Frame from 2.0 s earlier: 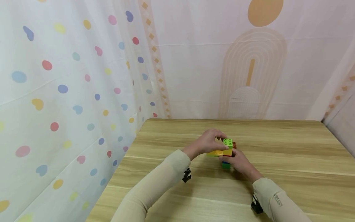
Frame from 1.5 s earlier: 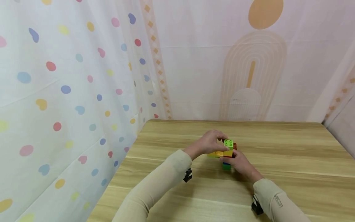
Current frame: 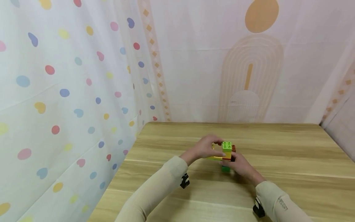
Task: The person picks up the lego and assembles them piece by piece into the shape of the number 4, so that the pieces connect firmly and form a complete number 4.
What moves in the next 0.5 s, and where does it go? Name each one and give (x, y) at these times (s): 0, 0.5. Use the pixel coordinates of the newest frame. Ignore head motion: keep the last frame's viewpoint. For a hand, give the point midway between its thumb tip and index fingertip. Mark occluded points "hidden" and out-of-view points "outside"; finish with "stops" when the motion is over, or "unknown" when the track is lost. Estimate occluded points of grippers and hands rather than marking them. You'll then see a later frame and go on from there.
left hand: (217, 149) (203, 150)

